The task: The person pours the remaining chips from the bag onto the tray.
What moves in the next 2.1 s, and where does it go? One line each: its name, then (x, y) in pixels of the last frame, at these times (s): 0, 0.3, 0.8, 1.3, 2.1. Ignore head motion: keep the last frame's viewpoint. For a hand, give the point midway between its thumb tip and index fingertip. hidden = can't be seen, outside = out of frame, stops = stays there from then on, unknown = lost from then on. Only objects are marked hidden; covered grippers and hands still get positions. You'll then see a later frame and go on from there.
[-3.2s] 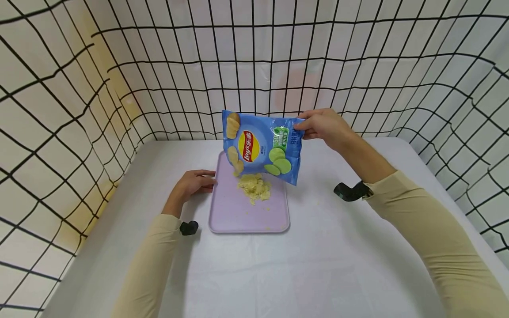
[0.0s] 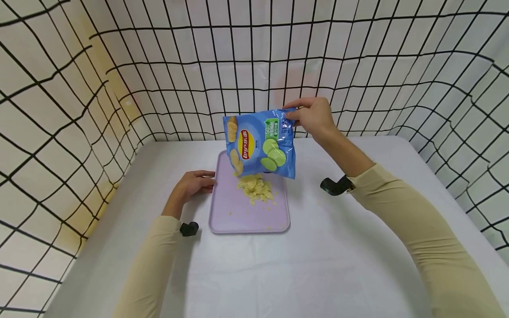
blue Lay's chip bag: (261, 144) (261, 139) (261, 139) (261, 138) (289, 141)
right hand: (290, 109) (292, 108) (294, 107) (294, 108) (331, 123)

